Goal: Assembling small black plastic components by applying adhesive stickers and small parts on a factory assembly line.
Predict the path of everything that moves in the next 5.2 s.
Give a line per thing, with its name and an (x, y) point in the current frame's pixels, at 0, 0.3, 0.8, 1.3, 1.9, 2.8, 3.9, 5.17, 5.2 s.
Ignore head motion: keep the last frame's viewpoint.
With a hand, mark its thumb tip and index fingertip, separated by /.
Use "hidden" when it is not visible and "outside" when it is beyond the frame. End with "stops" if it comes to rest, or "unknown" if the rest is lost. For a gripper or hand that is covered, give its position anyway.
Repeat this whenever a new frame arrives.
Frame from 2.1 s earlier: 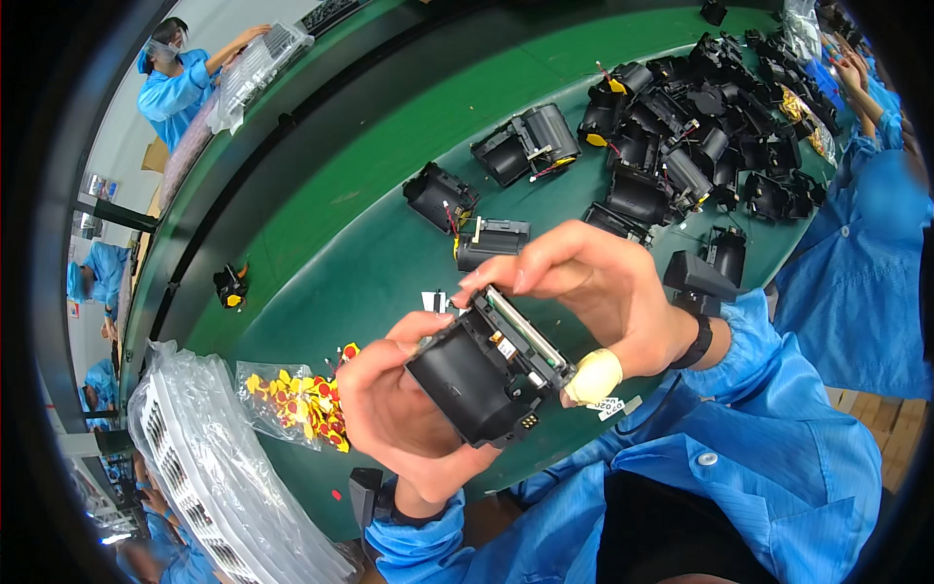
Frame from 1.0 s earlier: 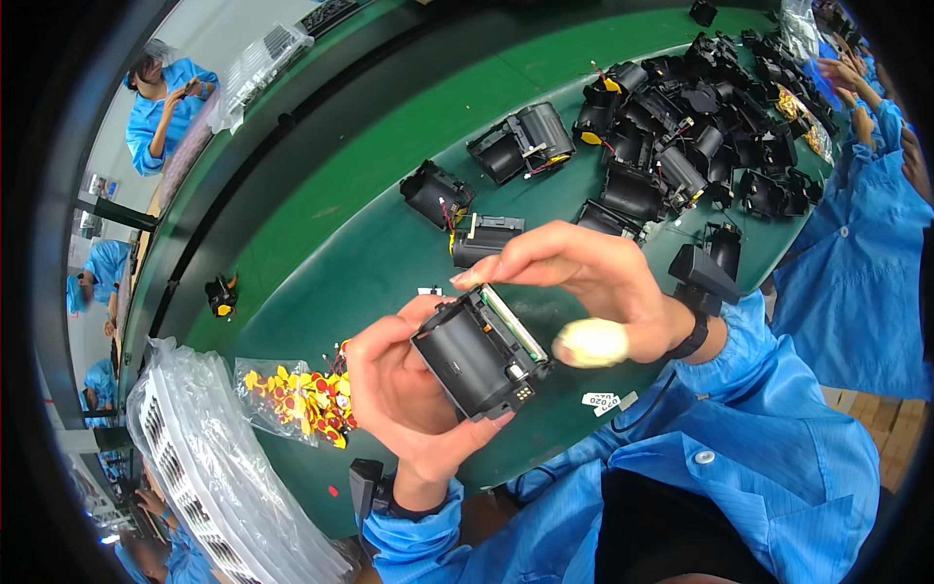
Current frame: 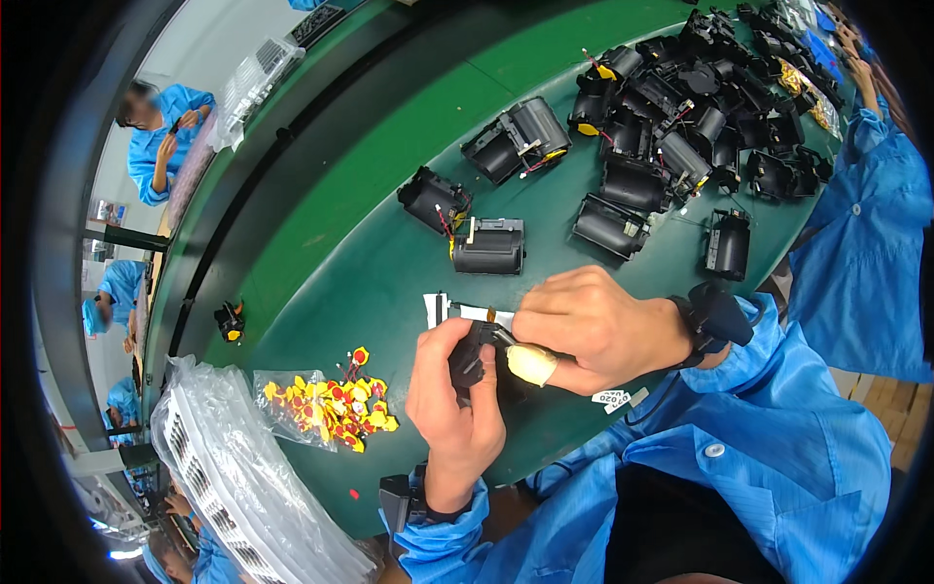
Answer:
black plastic printer housing: (471, 361) (471, 361) (478, 378) (451, 387) (414, 123) (313, 205) stops
print head mechanism with ribbon cable: (499, 334) (500, 334) (496, 353) (472, 370) hidden hidden hidden hidden hidden
print head mechanism with ribbon cable: hidden hidden hidden hidden hidden (255, 539) (486, 331) (490, 348) (489, 349)
left hand: (482, 346)/(466, 320) (484, 347)/(465, 323) (488, 363)/(459, 323) (460, 372)/(420, 334) (372, 316)/(344, 309) (263, 541)/(261, 547) (471, 338)/(459, 309) (517, 368)/(513, 347) (515, 369)/(511, 351)
right hand: (523, 359)/(521, 334) (524, 363)/(519, 335) (520, 374)/(527, 353) (499, 399)/(503, 375) (395, 115)/(408, 95) (665, 522)/(658, 507) (512, 331)/(460, 275) (532, 369)/(507, 347) (531, 371)/(508, 350)

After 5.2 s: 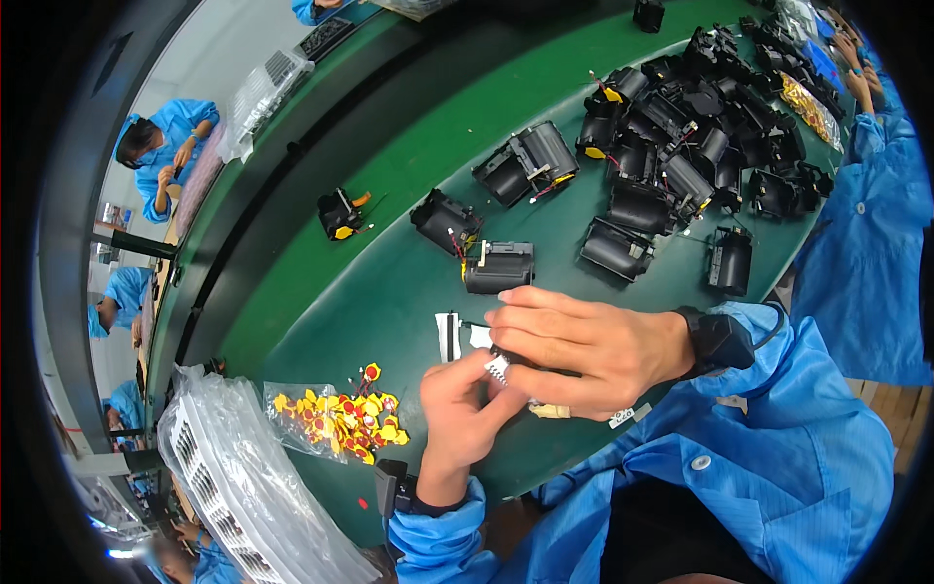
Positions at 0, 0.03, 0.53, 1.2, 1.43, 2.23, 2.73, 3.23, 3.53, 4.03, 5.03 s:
black plastic printer housing: (499, 269) (499, 269) (499, 269) (499, 269) (499, 269) (513, 295) (548, 356) (554, 300) (555, 328) (544, 385) (538, 353)
print head mechanism with ribbon cable: (501, 365) (500, 366) (487, 379) (532, 369) (519, 364) (581, 209) (564, 297) (533, 220) (518, 351) (596, 348) (572, 319)
left hand: (526, 383)/(522, 364) (524, 385)/(520, 367) (507, 376)/(504, 377) (508, 344)/(497, 339) (521, 346)/(523, 345) (540, 329)/(473, 279) (486, 373)/(544, 307) (552, 356)/(507, 283) (611, 364)/(542, 283) (593, 414)/(534, 334) (584, 379)/(520, 298)
right hand: (541, 385)/(518, 365) (540, 387)/(519, 367) (532, 376)/(514, 355) (542, 388)/(518, 322) (539, 382)/(505, 324) (577, 270)/(601, 161) (626, 372)/(538, 246) (536, 283)/(542, 187) (556, 413)/(520, 276) (635, 396)/(592, 308) (606, 354)/(584, 320)

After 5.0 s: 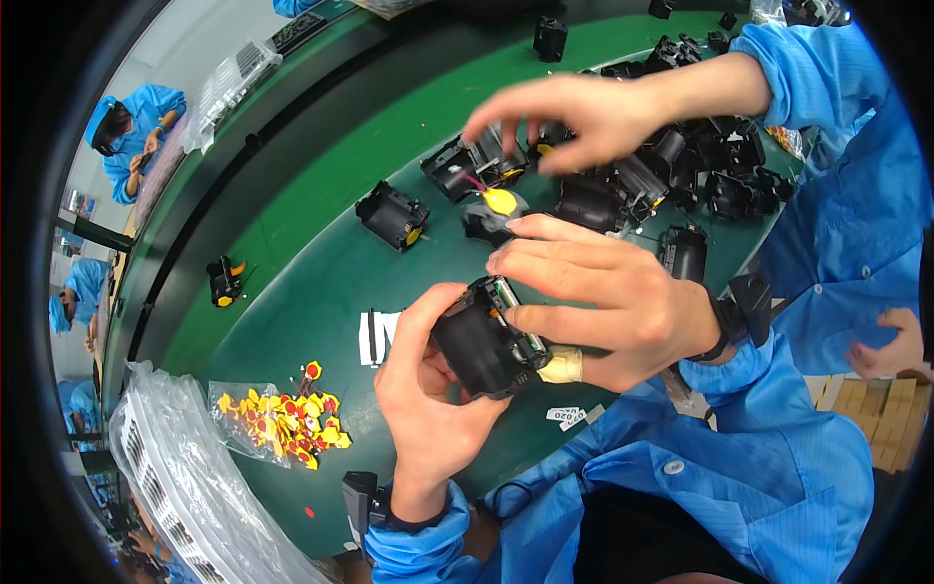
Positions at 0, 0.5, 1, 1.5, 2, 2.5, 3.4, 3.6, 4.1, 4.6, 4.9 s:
black plastic printer housing: (479, 347) (472, 350) (475, 347) (478, 361) (478, 371) (475, 378) (452, 388) (452, 381) (451, 378) (441, 410) (449, 368)
print head mechanism with ribbon cable: (517, 314) (505, 313) (503, 318) (506, 336) (519, 355) (515, 359) (474, 360) (478, 353) (478, 343) (461, 368) (472, 347)
left hand: (531, 378)/(461, 291) (509, 379)/(456, 287) (508, 375)/(444, 291) (489, 361)/(457, 306) (496, 363)/(469, 319) (494, 366)/(465, 332) (462, 366)/(428, 322) (465, 364)/(431, 321) (474, 360)/(437, 334) (455, 369)/(404, 348) (452, 348)/(402, 302)
right hand: (553, 352)/(528, 313) (551, 361)/(525, 329) (536, 331)/(521, 279) (529, 373)/(545, 348) (535, 385)/(559, 367) (530, 388)/(549, 371) (503, 392)/(487, 364) (516, 395)/(512, 368) (513, 384)/(522, 365) (493, 393)/(458, 377) (494, 386)/(490, 333)

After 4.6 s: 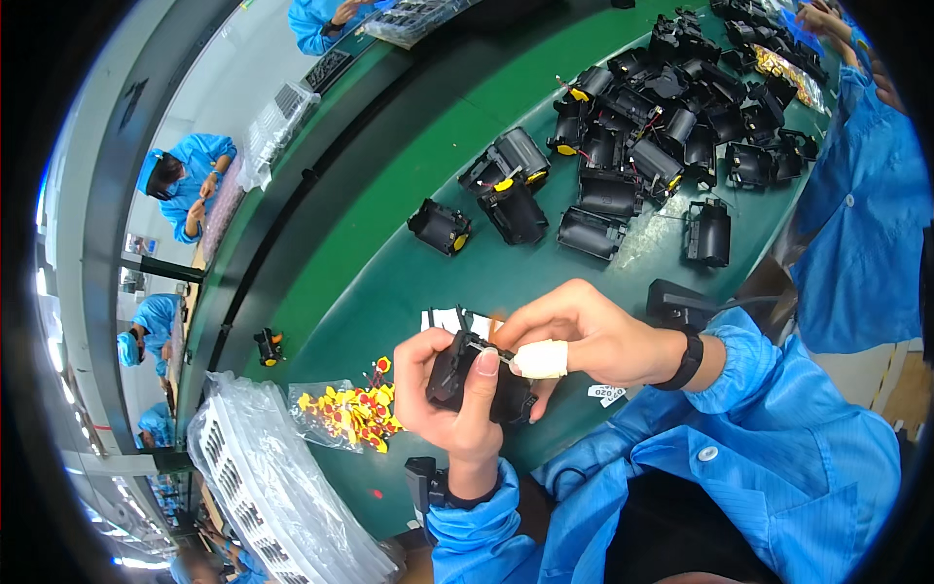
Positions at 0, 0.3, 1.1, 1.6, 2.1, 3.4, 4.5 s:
black plastic printer housing: (470, 380) (462, 342) (375, 188) (321, 237) stops
print head mechanism with ribbon cable: (493, 349) (495, 328) hidden hidden hidden hidden hidden
print head mechanism with ribbon cable: hidden hidden hidden hidden (276, 541) hidden (482, 335)
left hand: (487, 349)/(445, 336) (477, 330)/(436, 297) (384, 173)/(363, 175) (241, 273)/(225, 282) (287, 546)/(280, 554) (486, 345)/(479, 325) (452, 333)/(464, 330)
right hand: (520, 368)/(494, 358) (514, 360)/(510, 317) (551, 351)/(532, 317) (572, 330)/(551, 319) (578, 350)/(555, 343) (503, 370)/(429, 345) (523, 377)/(444, 259)

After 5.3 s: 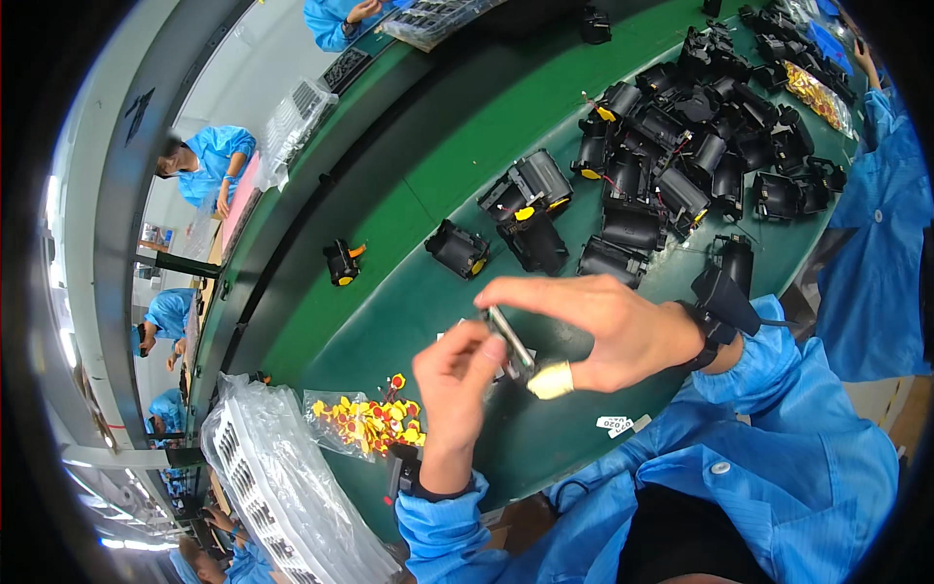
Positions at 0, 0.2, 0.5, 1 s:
black plastic printer housing: (457, 250) (457, 250) (458, 294) (471, 360)
print head mechanism with ribbon cable: (511, 345) (517, 279) (517, 325) (510, 334)
left hand: (491, 336)/(488, 329) (467, 283)/(412, 250) (481, 326)/(427, 274) (495, 385)/(441, 329)
right hand: (542, 379)/(491, 291) (538, 343)/(513, 226) (543, 370)/(498, 271) (545, 374)/(500, 287)

